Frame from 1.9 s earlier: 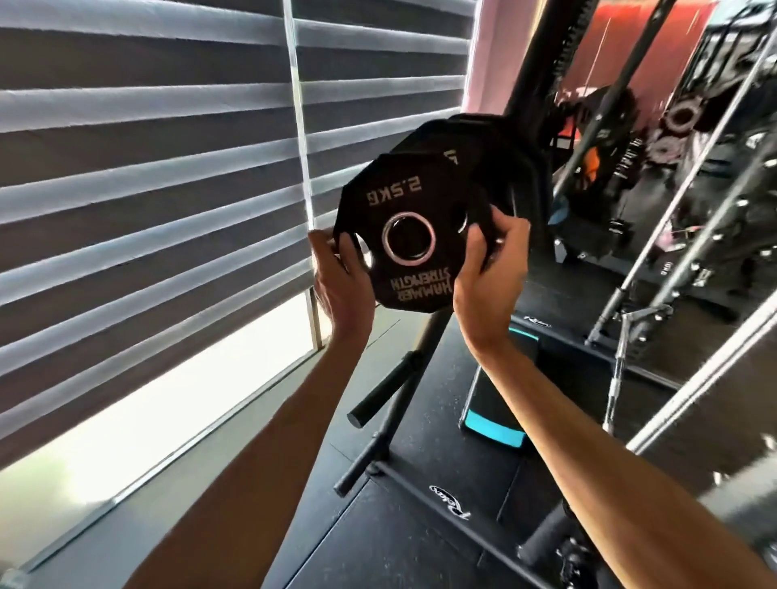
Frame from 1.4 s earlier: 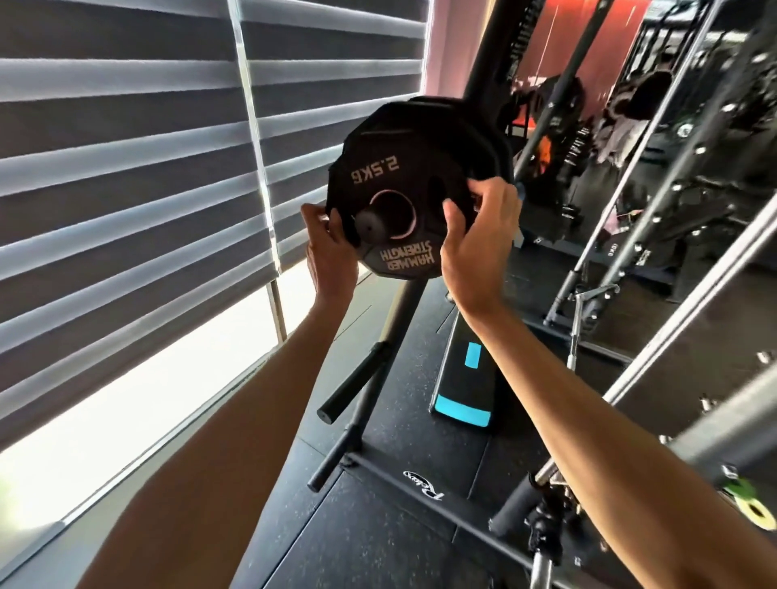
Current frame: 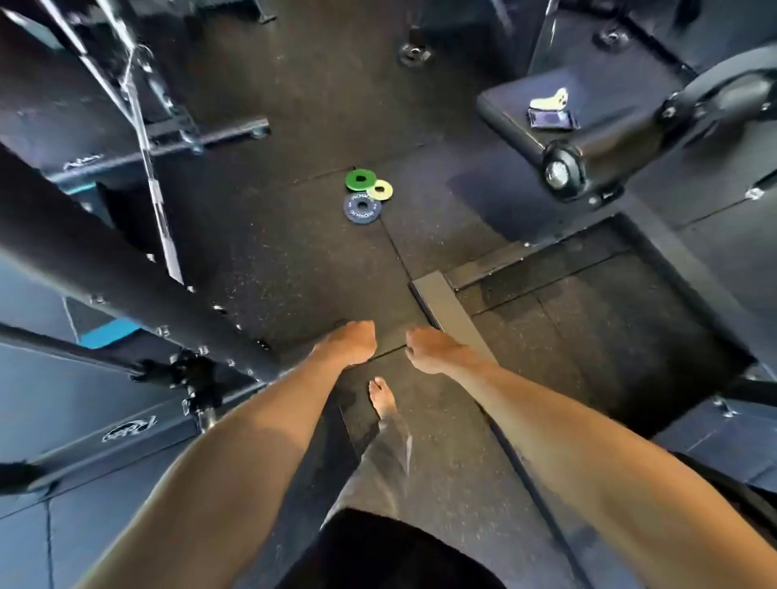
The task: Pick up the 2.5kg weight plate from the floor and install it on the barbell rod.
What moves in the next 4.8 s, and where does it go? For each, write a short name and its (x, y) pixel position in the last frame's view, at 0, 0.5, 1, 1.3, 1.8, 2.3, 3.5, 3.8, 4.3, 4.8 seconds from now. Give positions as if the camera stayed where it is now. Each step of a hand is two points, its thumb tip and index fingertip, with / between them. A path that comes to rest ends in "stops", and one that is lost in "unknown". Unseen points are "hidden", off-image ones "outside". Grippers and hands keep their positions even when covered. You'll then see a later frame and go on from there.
blue Rogue weight plate: (362, 208) (362, 208) (362, 208) (362, 208) (362, 208) (361, 207) (339, 188) (340, 238) (329, 424) outside
left hand: (366, 337)/(366, 340) (375, 228)/(376, 235) (358, 161)/(360, 170) (362, 156)/(362, 164) (355, 200)/(345, 198) (359, 206)/(340, 201) (339, 186)/(324, 210) (339, 234)/(328, 271) (328, 424)/(333, 482) outside
right hand: (409, 346)/(415, 344) (410, 232)/(411, 235) (391, 167)/(392, 168) (380, 161)/(381, 169) (375, 201)/(380, 204) (364, 206)/(378, 204) (337, 182)/(348, 181) (333, 231)/(330, 215) (310, 430)/(278, 384) outside

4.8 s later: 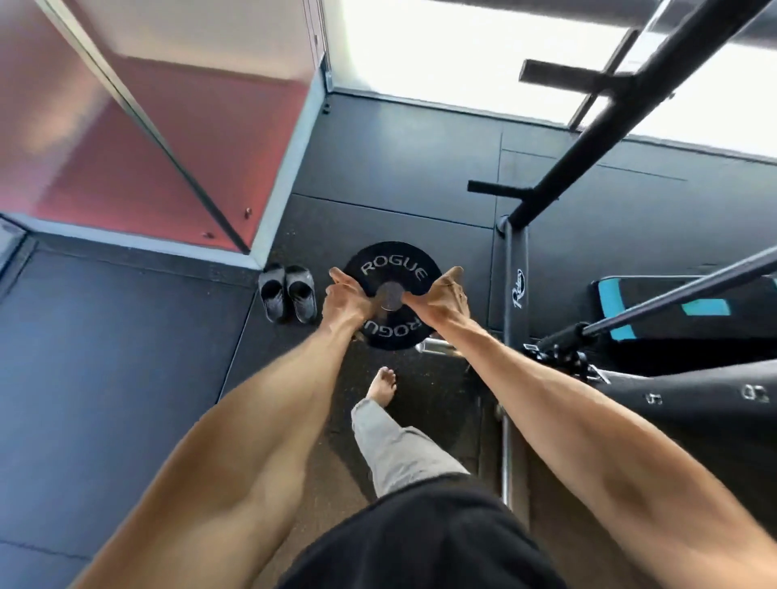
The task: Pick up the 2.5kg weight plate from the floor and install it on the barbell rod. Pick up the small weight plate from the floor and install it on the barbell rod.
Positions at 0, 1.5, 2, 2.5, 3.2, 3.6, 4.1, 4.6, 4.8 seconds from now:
blue Rogue weight plate: (391, 295) (518, 45) (525, 49) (567, 49) (605, 44) (599, 43) hidden hidden hidden
left hand: (399, 284)/(329, 270) (510, 42)/(510, 39) (521, 45)/(522, 42) (560, 53)/(566, 46) (609, 33)/(627, 35) (590, 101)/(595, 116) (427, 276)/(430, 287) (415, 397)/(421, 400) (452, 475)/(449, 470)
right hand: (394, 292)/(439, 279) (532, 64)/(547, 73) (530, 73)/(543, 79) (565, 84)/(577, 88) (588, 90)/(595, 111) (542, 133)/(542, 150) (404, 289)/(398, 306) (370, 416)/(355, 410) (407, 495)/(392, 494)

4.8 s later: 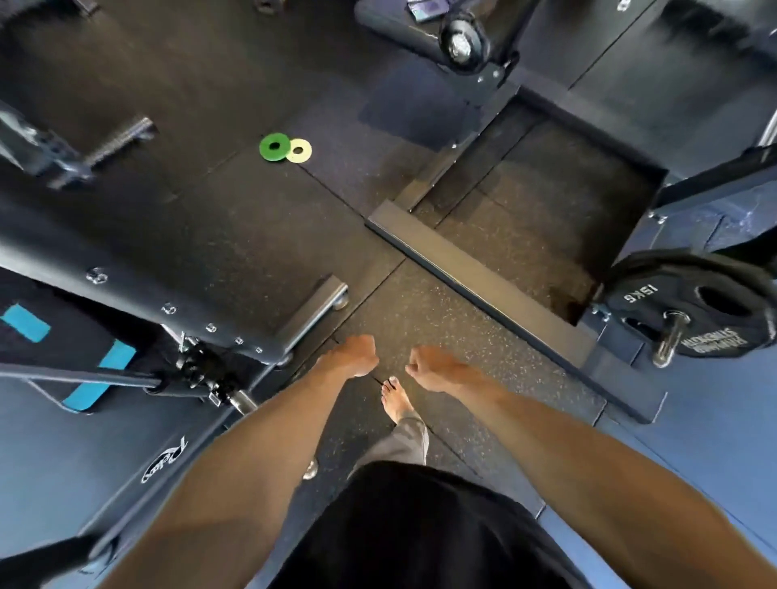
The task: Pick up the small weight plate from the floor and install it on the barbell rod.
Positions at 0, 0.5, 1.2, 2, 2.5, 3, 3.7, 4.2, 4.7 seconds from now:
small green weight plate: (274, 147) (274, 147) (274, 147) (274, 147) (274, 147) (274, 147) (270, 141) (258, 133) (329, 186)
small cream weight plate: (297, 151) (297, 151) (297, 151) (297, 151) (297, 151) (297, 150) (283, 116) (252, 110) (277, 167)
left hand: (366, 357)/(366, 360) (359, 214)/(359, 222) (300, 103)/(304, 113) (270, 98)/(273, 104) (287, 154)/(281, 144) (284, 156)/(279, 143) (246, 137)/(256, 143) (220, 132)/(239, 142) (301, 205)/(320, 210)
right hand: (408, 366)/(420, 376) (395, 209)/(405, 206) (330, 101)/(336, 111) (292, 103)/(298, 108) (312, 157)/(305, 149) (306, 159)/(304, 153) (272, 112)/(282, 112) (226, 115)/(244, 112) (270, 183)/(273, 176)

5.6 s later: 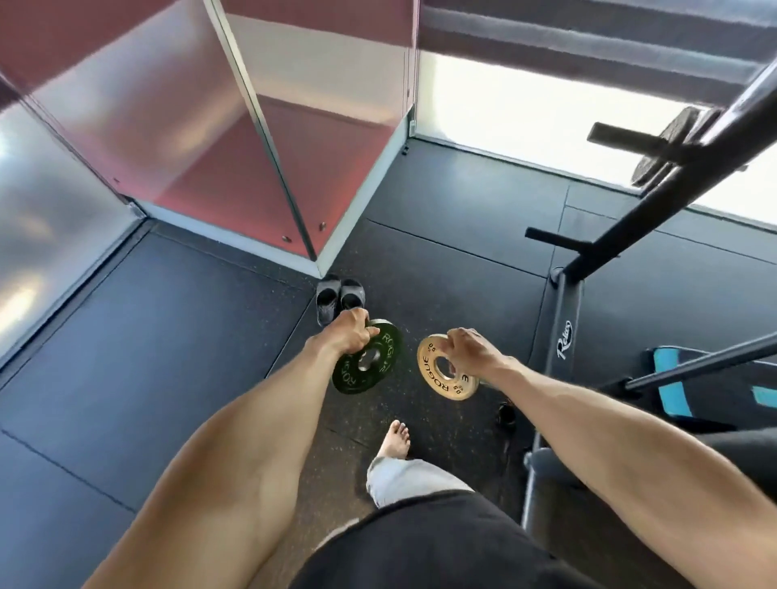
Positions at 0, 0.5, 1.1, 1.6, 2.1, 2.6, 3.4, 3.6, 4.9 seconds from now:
small green weight plate: (368, 357) (389, 204) (491, 114) (563, 106) (587, 114) (592, 117) (652, 135) (651, 122) (677, 121)
small cream weight plate: (447, 367) (448, 237) (509, 177) (553, 134) (566, 128) (566, 130) (576, 148) (564, 130) (609, 110)
left hand: (377, 329)/(366, 329) (406, 199)/(399, 198) (506, 113)/(502, 116) (580, 102)/(578, 108) (603, 107)/(602, 114) (609, 107)/(617, 116) (664, 117)/(667, 121) (679, 101)/(687, 101) (608, 121)/(606, 118)
right hand: (439, 339)/(451, 355) (448, 234)/(457, 243) unknown

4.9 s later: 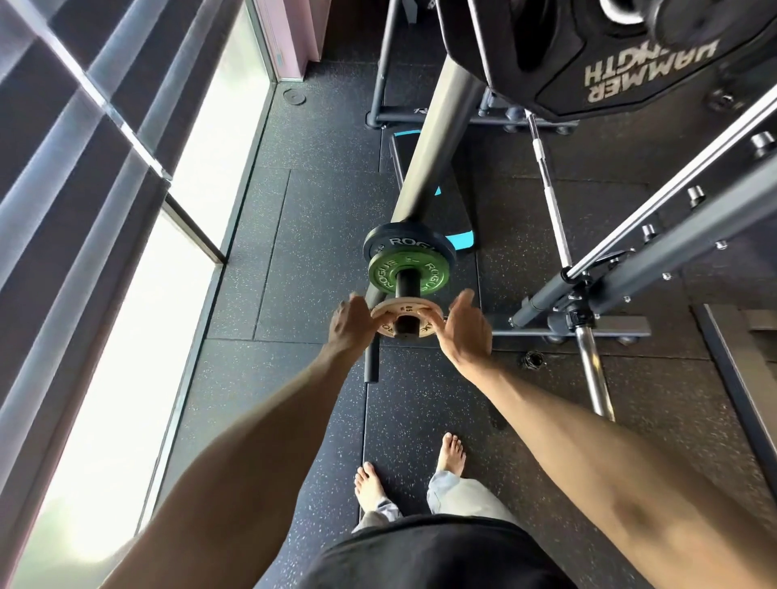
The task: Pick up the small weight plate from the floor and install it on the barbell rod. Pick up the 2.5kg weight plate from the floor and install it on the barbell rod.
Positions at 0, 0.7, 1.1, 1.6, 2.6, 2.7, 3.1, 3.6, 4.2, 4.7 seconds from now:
black 2.5 kg Hammer Strength plate: (625, 34) (625, 34) (625, 34) (625, 34) outside outside outside outside outside outside
small cream weight plate: (407, 318) (408, 263) (409, 246) (412, 244) (416, 259) stops
left hand: (394, 317)/(367, 318) (409, 261)/(404, 256) (404, 232)/(399, 246) (393, 246)/(400, 253) outside outside outside outside outside outside
right hand: (421, 309)/(452, 312) (426, 263)/(423, 285) (429, 246)/(428, 253) (423, 254)/(433, 264) outside outside outside outside outside outside

